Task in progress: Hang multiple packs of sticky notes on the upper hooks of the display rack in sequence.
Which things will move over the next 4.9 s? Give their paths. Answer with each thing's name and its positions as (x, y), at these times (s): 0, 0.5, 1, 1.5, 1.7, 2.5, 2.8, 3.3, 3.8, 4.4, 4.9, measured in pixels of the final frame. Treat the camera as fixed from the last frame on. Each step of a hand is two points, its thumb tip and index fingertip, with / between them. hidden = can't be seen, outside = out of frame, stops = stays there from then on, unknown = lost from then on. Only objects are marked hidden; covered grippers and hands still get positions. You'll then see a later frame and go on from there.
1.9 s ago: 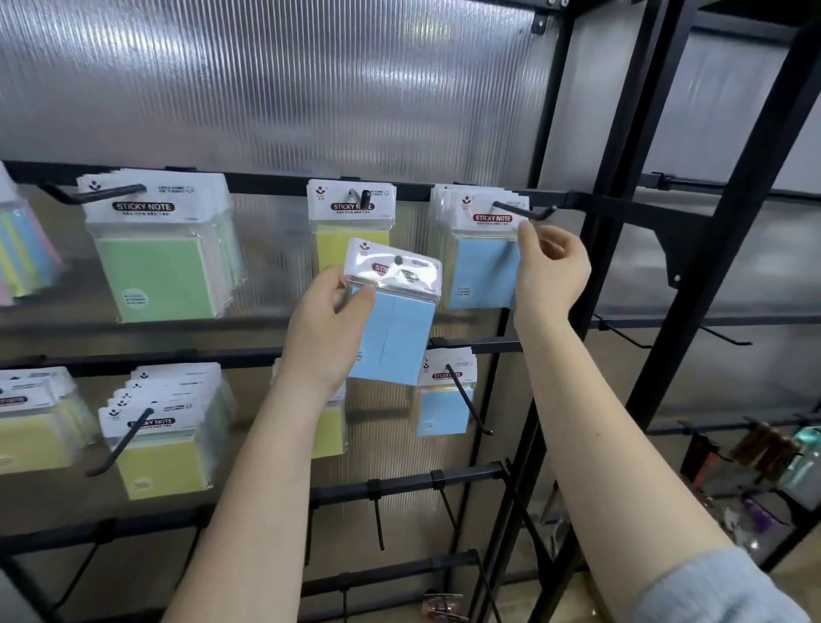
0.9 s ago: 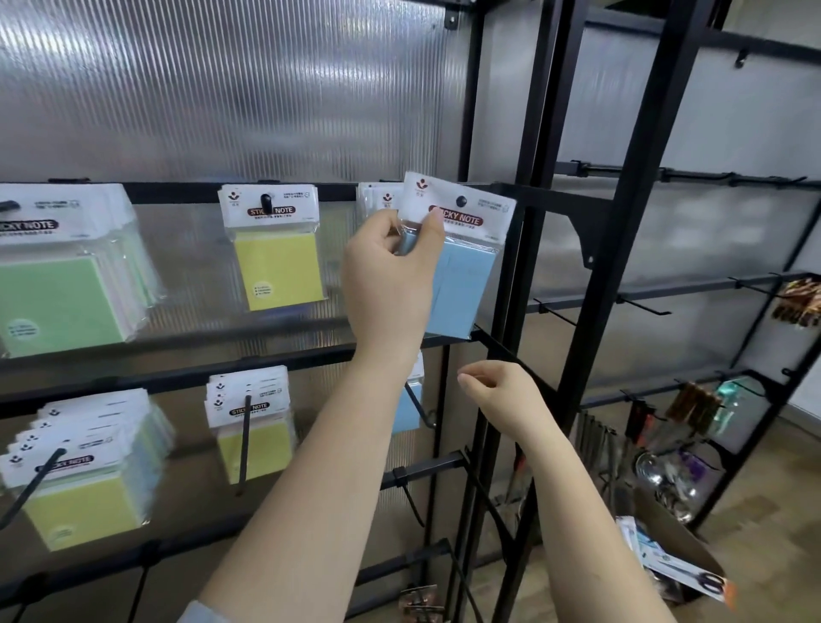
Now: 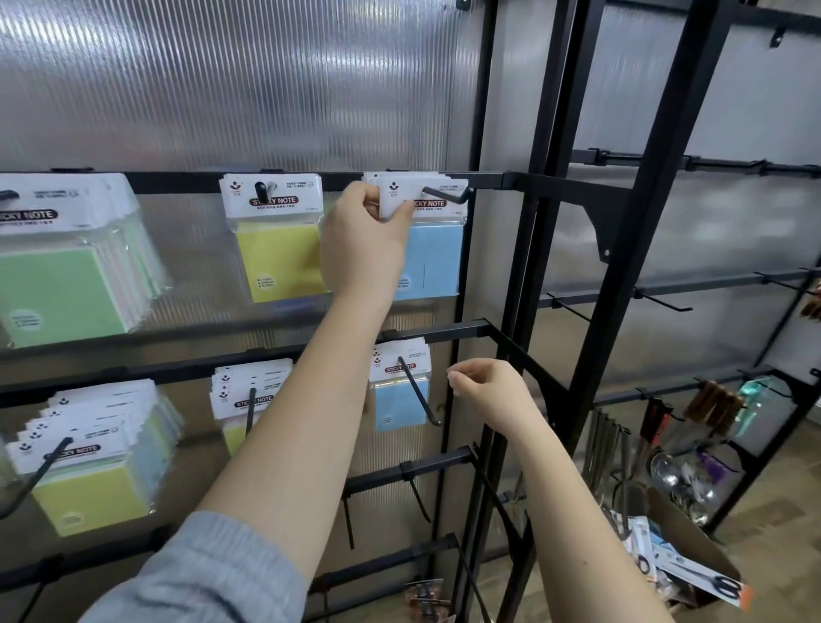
blue split-pad sticky note pack: (426, 240) (403, 251) stops
blue sticky note pack: (400, 389) (400, 389) (393, 394) (399, 423) (410, 446) (456, 484) (451, 472) (444, 440) (448, 406) (454, 382) (452, 377)
yellow sticky note pack: (244, 419) (244, 419) (244, 419) (244, 419) (244, 419) (267, 437) (272, 444) (237, 536) (210, 477) (267, 268) (277, 265)
left hand: (407, 194)/(389, 203) (332, 280)/(342, 283) (237, 338)/(258, 339) (198, 385)/(218, 385) (202, 421)/(218, 417) (234, 428)/(239, 439) (235, 425)/(257, 434) (197, 473)/(201, 532) (158, 404)/(153, 477) (207, 180)/(195, 260) (222, 182)/(207, 254)
right hand: (452, 370)/(445, 368) (430, 369)/(425, 368) (421, 377)/(423, 383) (424, 394)/(416, 410) (438, 409)/(434, 421) (474, 403)/(473, 435) (472, 393)/(467, 421) (478, 365)/(472, 397) (479, 336)/(475, 368) (489, 315)/(480, 352) (491, 312)/(476, 348)

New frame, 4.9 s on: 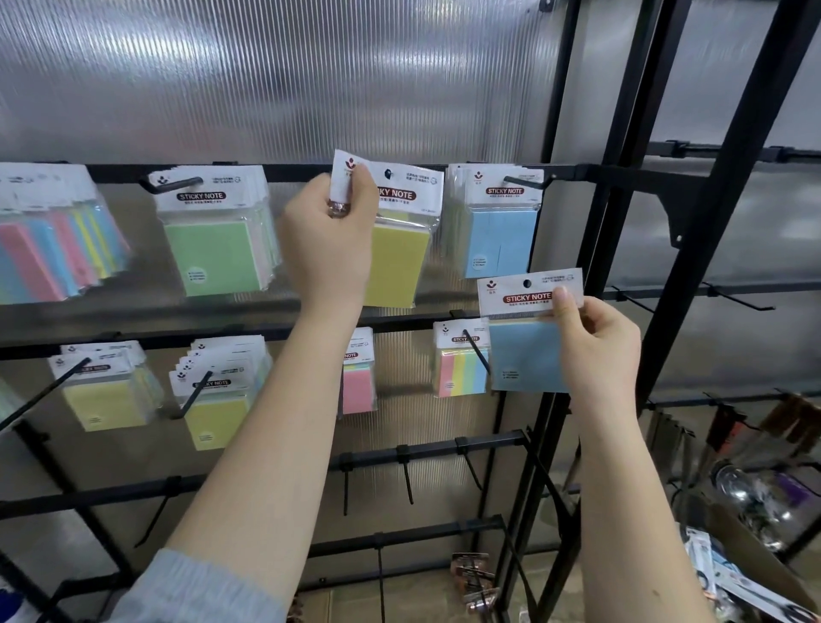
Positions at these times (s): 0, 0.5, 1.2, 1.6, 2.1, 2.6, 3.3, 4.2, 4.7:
blue sticky note pack: (530, 331) (523, 332) (517, 312) (521, 294) (543, 236) (546, 234) (501, 227) stops
yellow sticky note pack: (391, 235) (390, 233) (380, 223) stops
left hand: (357, 170)/(348, 223) (360, 168)/(355, 219) (366, 173)/(349, 200) (357, 189)/(332, 201) (330, 315)/(332, 319) (333, 329)/(335, 333) (342, 324)/(342, 328) (327, 342)/(329, 346) (319, 350)/(322, 353)
right hand: (563, 284)/(545, 318) (554, 282)/(540, 319) (548, 261)/(531, 300) (543, 243)/(532, 277) (576, 178)/(557, 211) (575, 177)/(563, 208) (522, 182)/(530, 189) (500, 338)/(492, 346) (481, 354)/(477, 360)

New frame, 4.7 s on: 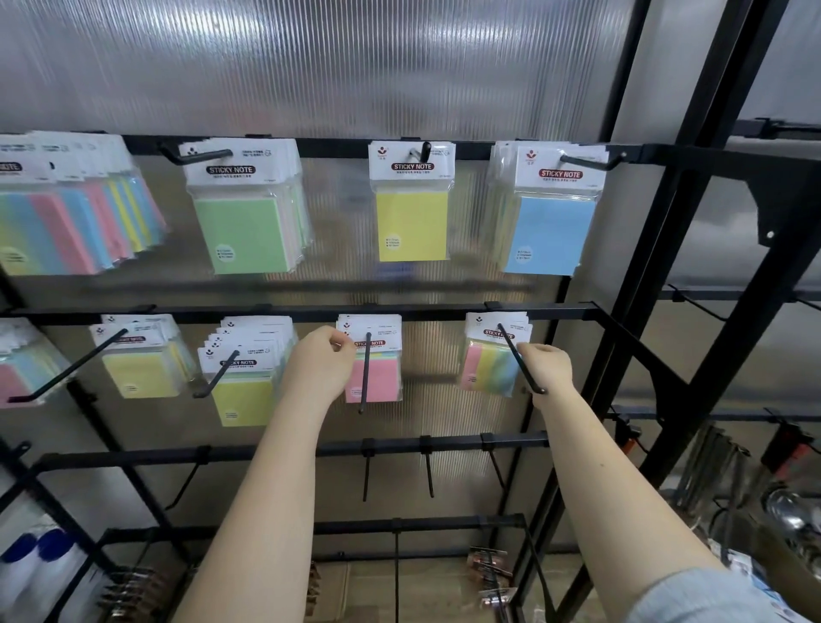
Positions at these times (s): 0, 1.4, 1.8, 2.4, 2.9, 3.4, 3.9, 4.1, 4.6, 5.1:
blue sticky note pack: (552, 212) (552, 212) (571, 208) (563, 212) stops
rainbow striped sticky note pack: (491, 356) (493, 364) (504, 373) (520, 386) (512, 388) (556, 426) (561, 379) (554, 362) (558, 361) (529, 353)
pink sticky note pack: (372, 365) (372, 365) (372, 365) (372, 365) (372, 365) (372, 365) (361, 367) (361, 374) (343, 419) (274, 567)
left hand: (346, 337)/(349, 339) (473, 257)/(439, 215) (587, 285)/(550, 238) (543, 276)/(531, 228) (457, 278)/(472, 261) (338, 333)/(333, 320) (348, 354)/(356, 351) (347, 356)/(345, 359) (339, 357)/(354, 377) (323, 381)/(329, 407)

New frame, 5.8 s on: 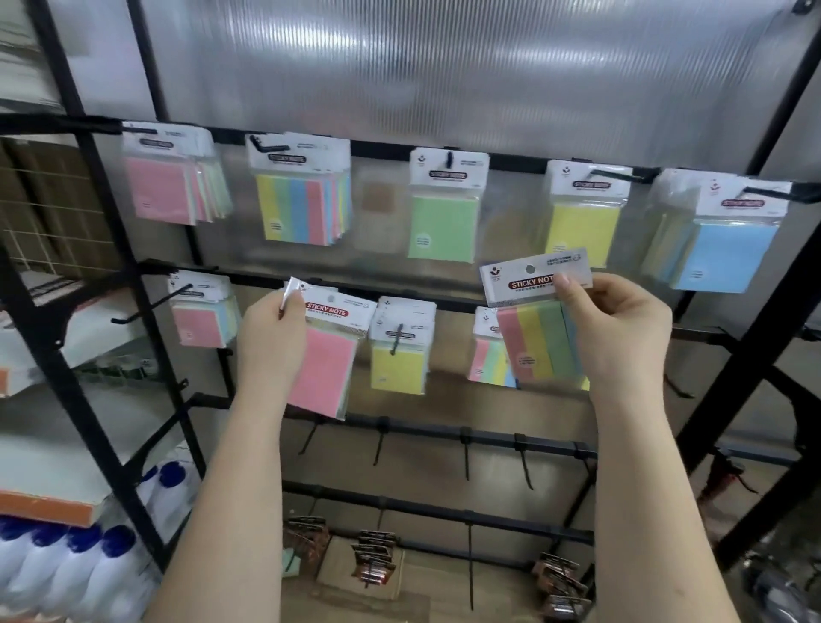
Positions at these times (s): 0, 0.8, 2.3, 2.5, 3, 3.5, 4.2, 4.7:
rainbow striped sticky note pack: (541, 322) (247, 195) (289, 195) stops
pink sticky note pack: (323, 352) outside outside outside outside (45, 166) (59, 163) (59, 163)
left hand: (291, 290)/(290, 324) (57, 229)/(94, 248) (39, 144)/(54, 186) (2, 107)/(19, 136) (31, 110)/(58, 133) (118, 134)/(123, 144) (135, 188)/(127, 180) (153, 270)/(162, 268)
right hand: (559, 267)/(558, 278) (245, 130)/(232, 160) (278, 197)/(274, 190) (255, 237)/(248, 233) (263, 253)/(258, 250) (273, 262)/(265, 261) (294, 283)/(295, 282) (308, 311)/(322, 318)

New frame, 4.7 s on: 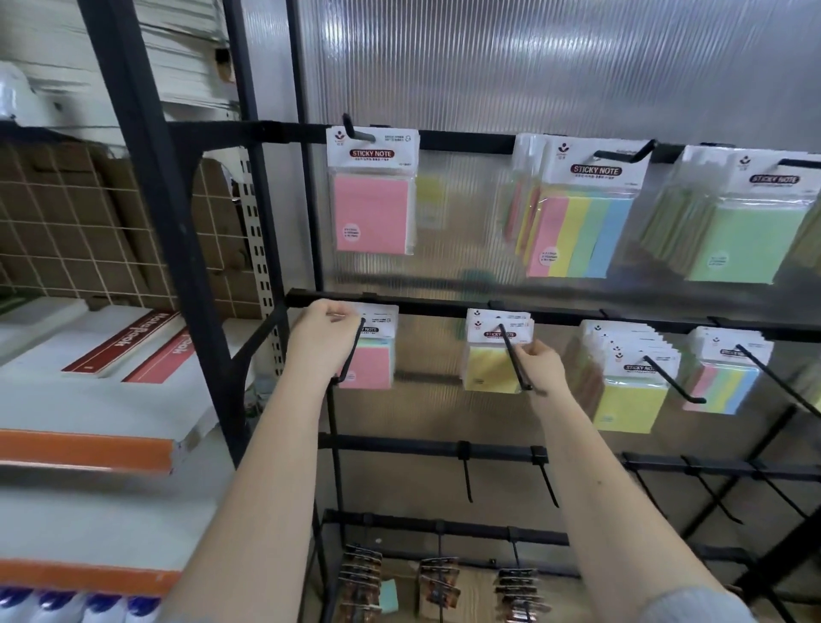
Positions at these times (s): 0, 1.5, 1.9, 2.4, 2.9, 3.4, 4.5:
yellow sticky note pack: (495, 355) (548, 435) (548, 426) (535, 357) (518, 317) (538, 307) (551, 307)
pink sticky note pack: (367, 355) (368, 357) (371, 368) (332, 416) (303, 384) (335, 256) (369, 192)
left hand: (350, 307)/(349, 303) (342, 344)/(342, 343) (352, 338)/(361, 358) (309, 352)/(328, 377) (280, 308)/(294, 326) (296, 180)/(314, 211) (353, 143)/(337, 176)
right hand: (507, 341)/(511, 348) (564, 373)/(563, 387) (568, 360)/(569, 388) (570, 297)/(578, 343) (562, 268)/(571, 319) (589, 248)/(592, 307) (613, 250)/(613, 310)

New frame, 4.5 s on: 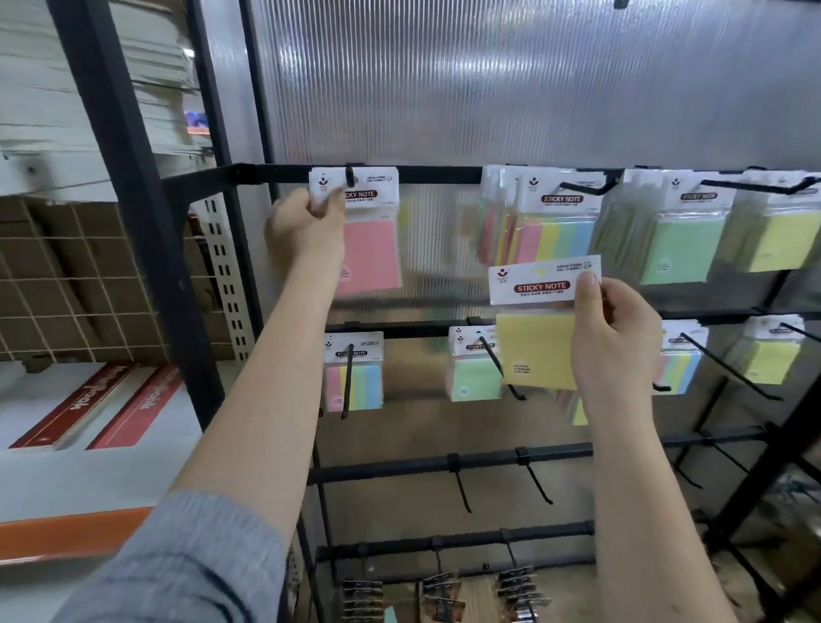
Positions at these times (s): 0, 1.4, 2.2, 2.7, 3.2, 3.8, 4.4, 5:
yellow sticky note pack: (544, 326) outside outside outside (770, 224) (780, 222) stops
pink sticky note pack: (361, 233) hidden hidden hidden hidden (419, 235) stops
left hand: (336, 185)/(323, 217) (704, 336)/(701, 341) (705, 306)/(692, 302) (687, 298)/(675, 295) (657, 298)/(658, 301) (648, 313)/(646, 314) (625, 340)/(628, 338) (617, 353)/(609, 349)
right hand: (590, 272)/(599, 325) outside outside outside (813, 183)/(814, 185) (802, 277)/(799, 269) (713, 350)/(694, 345) (710, 356)/(703, 367)

